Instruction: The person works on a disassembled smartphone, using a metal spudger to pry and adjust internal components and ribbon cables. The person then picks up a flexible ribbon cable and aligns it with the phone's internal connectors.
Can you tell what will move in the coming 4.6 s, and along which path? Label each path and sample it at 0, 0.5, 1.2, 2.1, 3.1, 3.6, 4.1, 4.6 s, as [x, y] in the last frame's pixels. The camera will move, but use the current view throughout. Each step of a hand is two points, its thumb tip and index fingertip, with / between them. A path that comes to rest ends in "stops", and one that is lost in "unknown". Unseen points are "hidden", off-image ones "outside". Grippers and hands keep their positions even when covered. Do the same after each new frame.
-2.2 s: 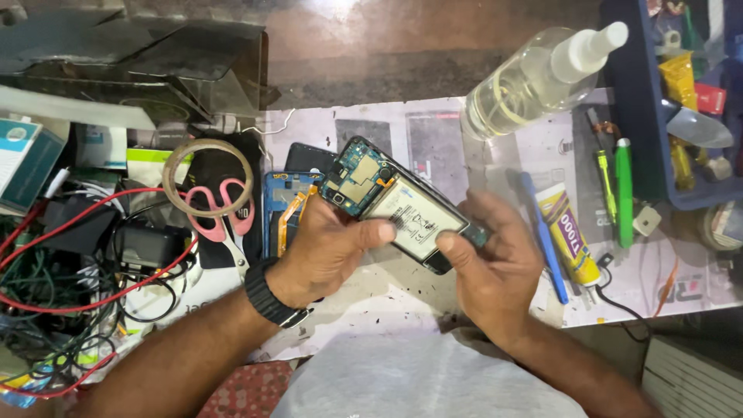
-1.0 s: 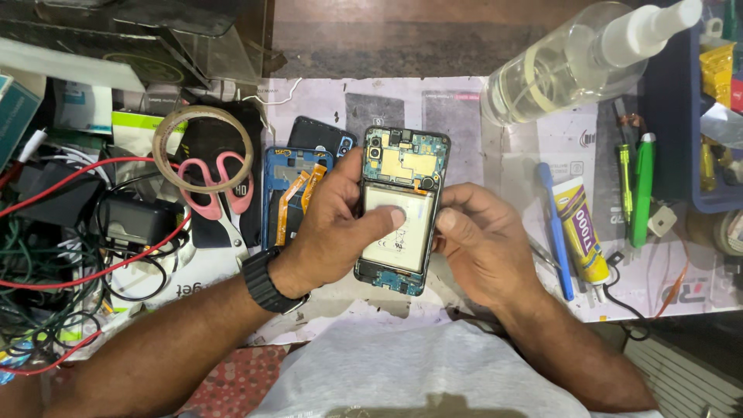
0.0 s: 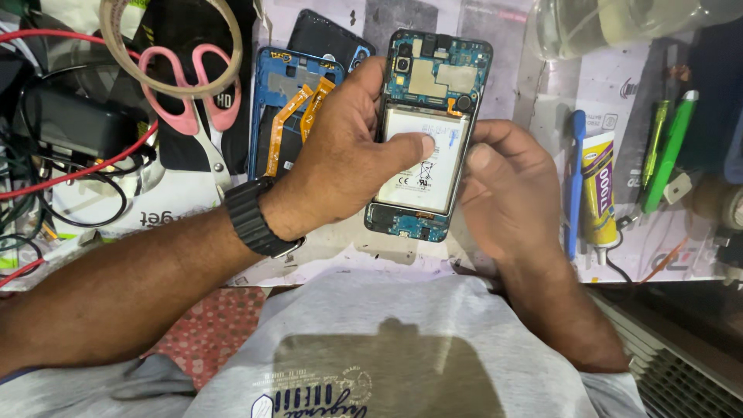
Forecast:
left hand: [430, 143]/[431, 89] [429, 134]/[422, 82] [426, 133]/[418, 79] [421, 135]/[427, 76] [430, 142]/[428, 83] [425, 140]/[425, 79] [422, 137]/[420, 76] [427, 140]/[426, 83]
right hand: [480, 153]/[469, 134] [494, 165]/[478, 148] [489, 183]/[477, 155] [475, 190]/[469, 156] [467, 182]/[466, 151] [462, 178]/[464, 150] [459, 177]/[465, 148] [465, 182]/[472, 144]

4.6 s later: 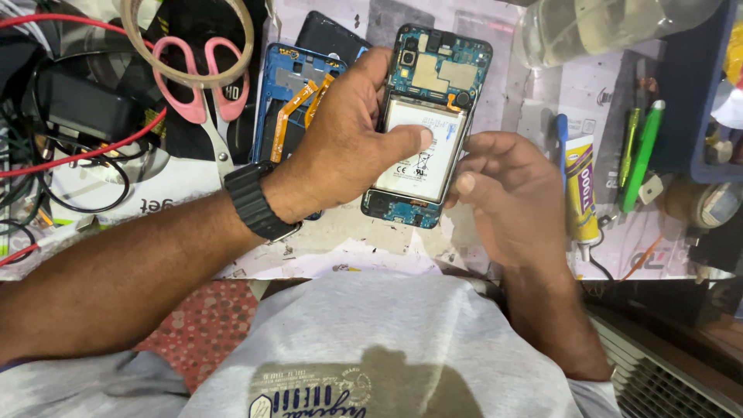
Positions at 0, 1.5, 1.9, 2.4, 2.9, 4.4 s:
opened smartphone with exposed white battery and circuit board: [425, 128] [416, 101] [419, 104] [416, 115] [425, 110] [440, 152]
left hand: [430, 136]/[430, 81] [426, 107]/[446, 38] [418, 114]/[419, 56] [417, 127]/[415, 72] [418, 139]/[423, 72] [430, 174]/[454, 110]
right hand: [464, 179]/[470, 143] [556, 318]/[598, 292] [464, 262]/[493, 249] [437, 221]/[452, 174] [446, 212]/[461, 165] [484, 185]/[477, 171]

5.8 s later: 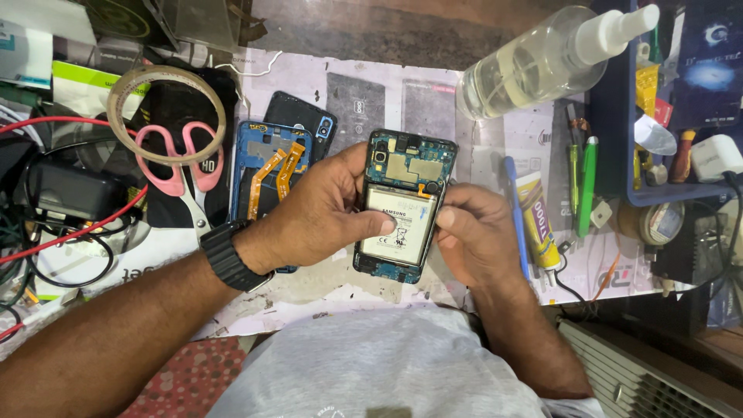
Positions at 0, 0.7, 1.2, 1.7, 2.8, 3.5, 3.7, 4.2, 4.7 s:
opened smartphone with exposed white battery and circuit board: [402, 208] [402, 210] [388, 229] [382, 244] [390, 255] [388, 269] [388, 272] [384, 269] [382, 268]
left hand: [393, 226]/[413, 170] [396, 211]/[403, 163] [397, 207]/[396, 152] [394, 215]/[388, 194] [400, 227]/[391, 207] [402, 244]/[405, 220] [397, 248]/[407, 221] [390, 238]/[403, 217] [391, 233]/[395, 216]
right hand: [447, 215]/[437, 202] [439, 212]/[435, 204] [417, 229]/[415, 222] [411, 241]/[410, 231] [426, 246]/[416, 239] [421, 260]/[412, 250] [423, 256]/[414, 250] [420, 255]/[413, 245] [422, 254]/[412, 242]

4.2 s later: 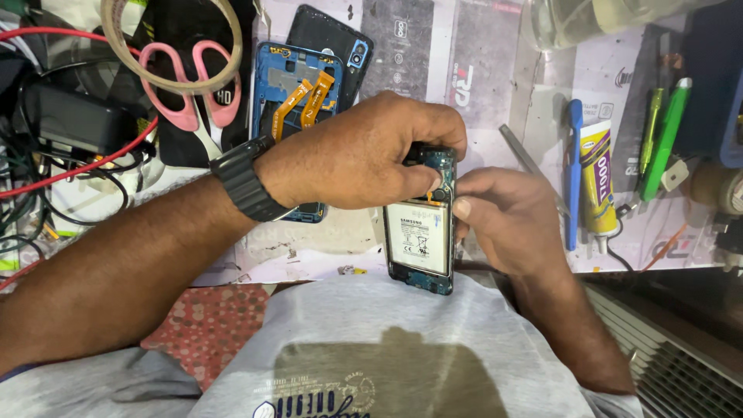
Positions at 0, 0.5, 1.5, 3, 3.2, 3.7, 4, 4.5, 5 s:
left hand: [433, 182]/[451, 159] [433, 176]/[440, 157] [433, 177]/[432, 159] stops

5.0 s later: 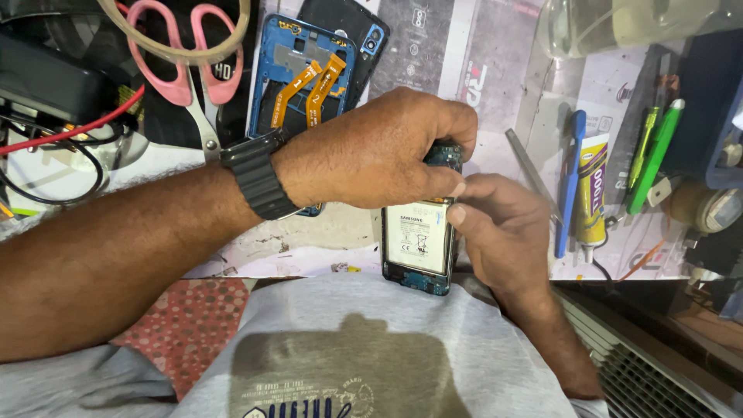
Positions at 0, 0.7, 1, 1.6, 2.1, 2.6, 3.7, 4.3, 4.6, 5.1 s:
left hand: [459, 185]/[452, 163] [442, 164]/[461, 157] [438, 171]/[454, 161] [447, 182]/[451, 160] stops
right hand: [456, 213]/[452, 191] [457, 214]/[453, 191] [457, 214]/[451, 191] [456, 213]/[452, 191] [455, 218]/[453, 192] [461, 227]/[459, 193] [454, 218]/[454, 194] [451, 219]/[453, 193] [462, 216]/[456, 196] [468, 220]/[458, 201]

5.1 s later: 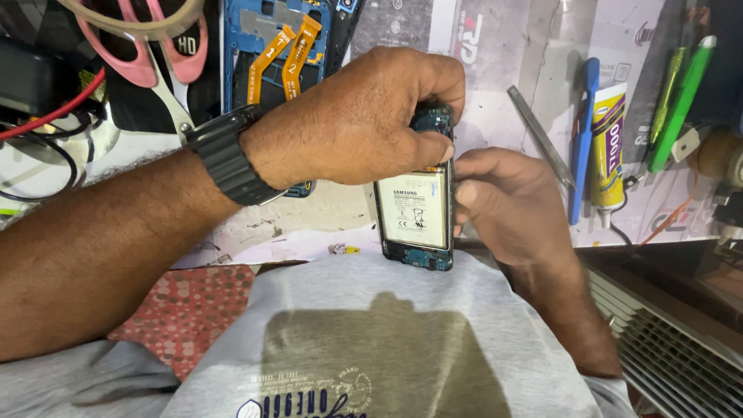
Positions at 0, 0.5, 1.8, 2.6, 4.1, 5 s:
opened smartphone with exposed white battery and circuit board: [416, 187] [416, 186] [417, 174] [464, 80] outside outside
left hand: [442, 150]/[443, 127] [441, 148]/[443, 123] [437, 128]/[453, 106] [441, 18]/outside [451, 87]/outside [445, 90]/outside
right hand: [468, 190]/[457, 170] [467, 189]/[458, 169] [463, 203]/[453, 173] [492, 194]/[480, 140] [465, 158]/[485, 81] [465, 156]/[484, 85]

